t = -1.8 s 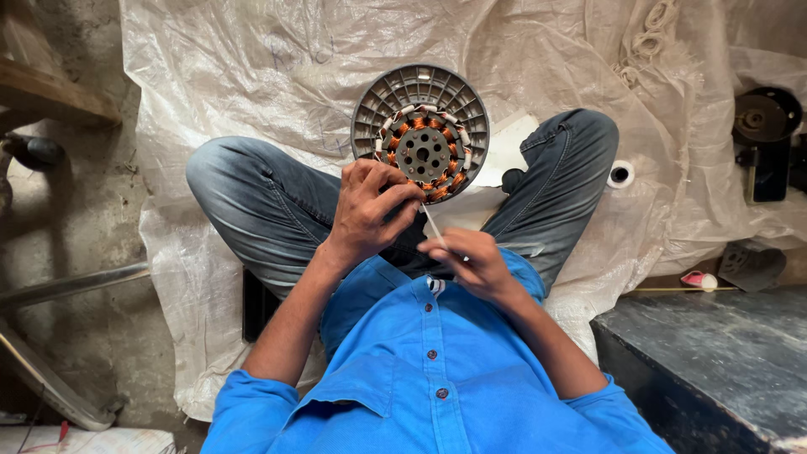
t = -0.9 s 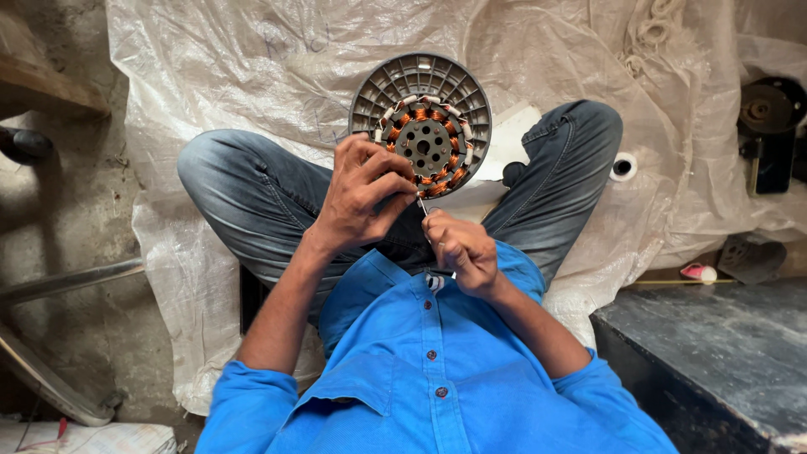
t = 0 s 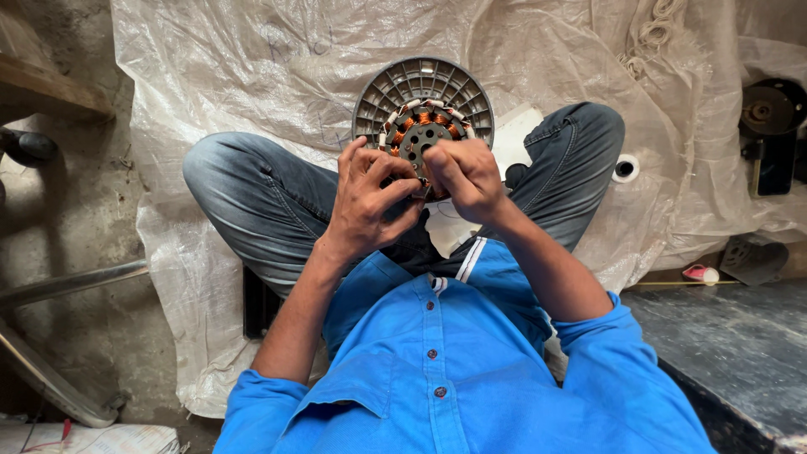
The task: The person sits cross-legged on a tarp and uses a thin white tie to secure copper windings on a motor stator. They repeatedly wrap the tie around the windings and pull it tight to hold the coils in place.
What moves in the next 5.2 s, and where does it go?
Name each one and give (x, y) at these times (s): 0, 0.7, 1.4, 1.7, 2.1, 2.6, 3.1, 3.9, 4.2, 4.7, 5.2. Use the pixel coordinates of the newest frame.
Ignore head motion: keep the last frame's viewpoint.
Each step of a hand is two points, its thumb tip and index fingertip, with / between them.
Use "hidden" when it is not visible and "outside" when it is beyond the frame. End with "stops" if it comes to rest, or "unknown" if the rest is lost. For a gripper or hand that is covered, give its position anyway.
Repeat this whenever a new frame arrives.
thin white tie string: (429, 199) (434, 204) (524, 206) (565, 188) (575, 202) (446, 233) (433, 225) (428, 213) (426, 213) (422, 214) (417, 206)
left hand: (418, 205)/(418, 188) (424, 204)/(416, 190) (428, 205)/(425, 202) (438, 219)/(437, 214) (437, 224)/(436, 217) (463, 268)/(461, 252) (435, 242)/(435, 245) (431, 239)/(428, 245) (428, 240)/(427, 243) (429, 248)/(427, 247) (420, 220)/(420, 213)
right hand: (434, 152)/(438, 179) (440, 169)/(446, 200) (633, 201)/(618, 201) (692, 170)/(687, 161) (788, 172)/(798, 164) (487, 220)/(482, 211) (462, 237)/(468, 227) (457, 184)/(463, 180) (457, 176)/(460, 175) (448, 167)/(454, 163) (435, 171)/(438, 166)

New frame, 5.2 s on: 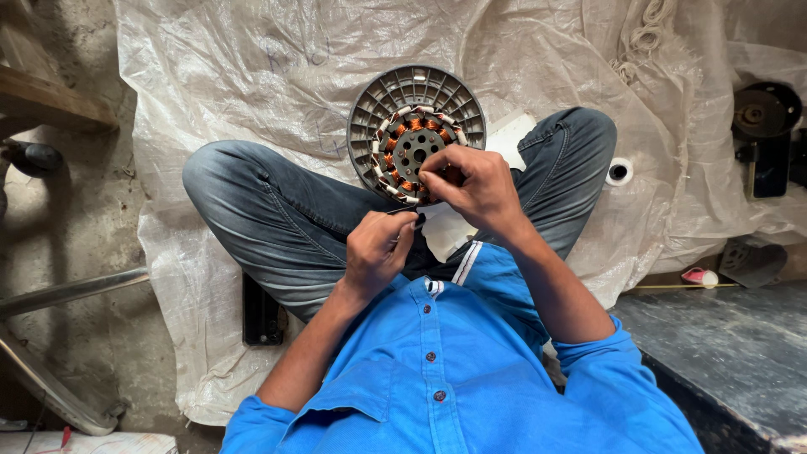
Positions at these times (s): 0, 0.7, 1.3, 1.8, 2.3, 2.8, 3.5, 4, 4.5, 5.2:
thin white tie string: (409, 209) (408, 211) (424, 203) (424, 219) (419, 222) (420, 229) (419, 178) (407, 160) (405, 161) (446, 216)
left hand: (413, 224)/(412, 217) (425, 241)/(416, 235) (410, 243)/(407, 244) (407, 248)/(406, 248) (390, 245)/(407, 245) (394, 209)/(413, 216) (410, 138)/(408, 122) (412, 211)/(414, 196) stops
right hand: (425, 175)/(428, 170) (425, 183)/(432, 157) (416, 235)/(413, 218) (429, 260)/(424, 243) (511, 276)/(504, 265) (423, 222)/(418, 207) (425, 218)/(430, 209) (425, 198)/(432, 191) (422, 192)/(425, 186) (496, 244)/(496, 235)

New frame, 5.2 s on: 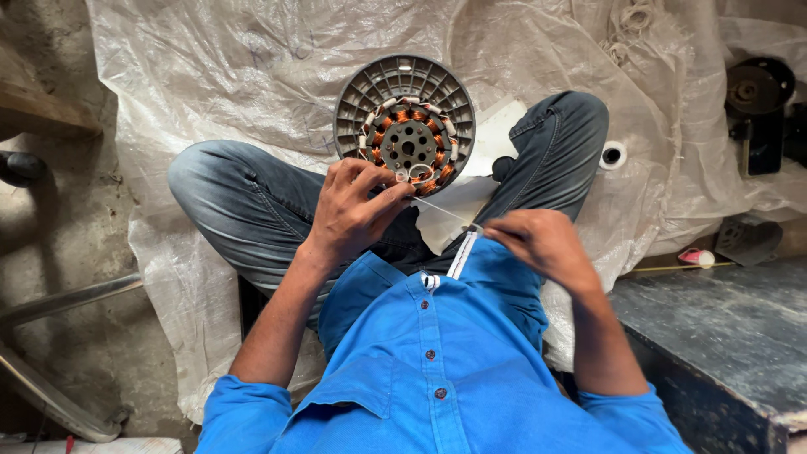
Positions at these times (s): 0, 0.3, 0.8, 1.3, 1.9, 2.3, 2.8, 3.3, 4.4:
thin white tie string: (439, 208) (516, 193) (426, 217) (414, 205) (413, 196) (409, 186) (405, 184) (422, 186) (502, 190)
left hand: (405, 201)/(411, 188) (405, 201)/(409, 187) (411, 201)/(409, 187) (409, 198)/(406, 188) (403, 201)/(401, 188) (397, 205)/(399, 184) (394, 199)/(396, 183) (395, 193)/(389, 184) (408, 203)/(400, 195)
right hand: (491, 235)/(490, 226) (617, 197)/(623, 195) (417, 234)/(423, 216) (454, 223)/(442, 241) (429, 199)/(436, 218) (406, 134)/(419, 167) (409, 120)/(414, 154) (416, 134)/(413, 165) (627, 178)/(618, 178)

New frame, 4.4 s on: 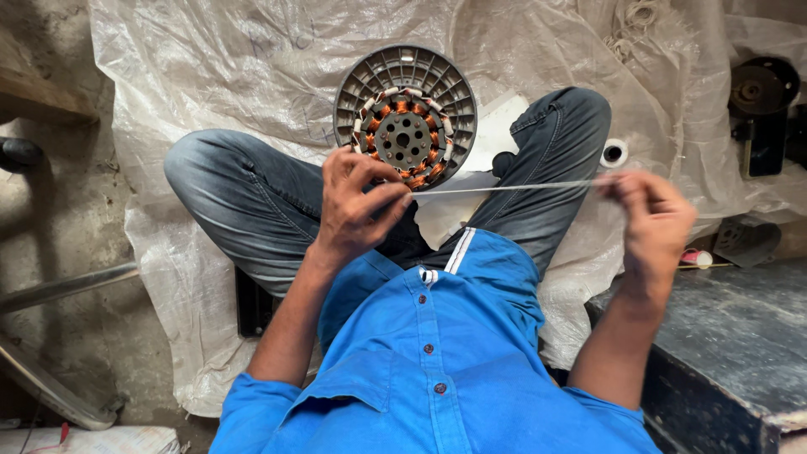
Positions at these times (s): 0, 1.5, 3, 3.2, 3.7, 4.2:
thin white tie string: (504, 188) (408, 212) (440, 234) (432, 214) (394, 199) (392, 199)
left hand: (410, 200)/(402, 192) (445, 244)/(447, 234) (427, 223)/(425, 215) (423, 219)/(423, 213) (426, 224)/(423, 220) (429, 229)/(424, 221)
right hand: (628, 179)/(619, 178) (467, 210)/(446, 207) (448, 231)/(458, 219) (442, 211)/(450, 206) (425, 167)/(432, 162) (421, 160)/(428, 155)

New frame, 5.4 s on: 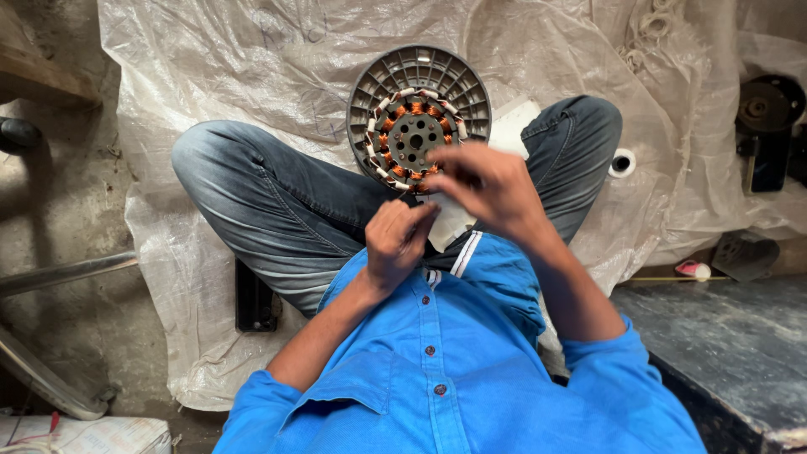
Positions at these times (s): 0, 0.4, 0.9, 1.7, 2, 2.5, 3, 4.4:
thin white tie string: (411, 192) (403, 251) (397, 223) (419, 188) (421, 175) (428, 144) (427, 140) (530, 209)
left hand: (436, 211)/(434, 203) (440, 215)/(436, 205) (435, 263)/(440, 258) (400, 189)/(427, 189) (389, 170)/(402, 158) (409, 190)/(406, 175) (411, 190)/(410, 179) (422, 201)/(421, 185)
right hand: (429, 189)/(430, 160) (423, 304)/(395, 298) (439, 237)/(428, 219) (418, 216)/(414, 199) (418, 205)/(420, 195) (419, 184)/(425, 177) (420, 170)/(426, 164) (448, 202)/(453, 182)

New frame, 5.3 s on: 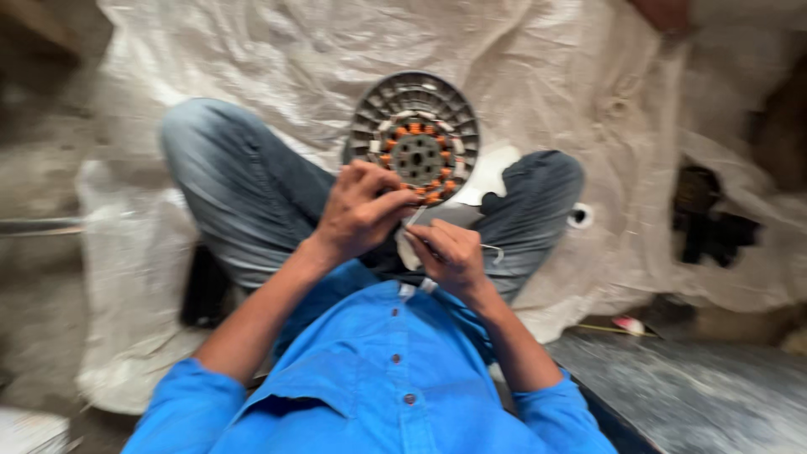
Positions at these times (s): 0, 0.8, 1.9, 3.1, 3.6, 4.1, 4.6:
thin white tie string: (417, 219) (402, 217) (402, 196) (474, 208) (492, 225) (474, 230) (402, 218)
motor stator with copper windings: (416, 159) (399, 159) (406, 152) stops
left hand: (412, 214)/(414, 196) (398, 213)/(400, 197) (403, 206)/(399, 194) (402, 193)/(396, 190) (416, 243)/(414, 236) (417, 248)/(410, 235) (406, 242)/(405, 236)
right hand: (408, 235)/(411, 229) (394, 241)/(401, 234) (410, 187)/(404, 177) (537, 223)/(541, 214) (568, 211)/(566, 209) (603, 193)/(615, 181) (427, 226)/(426, 212)

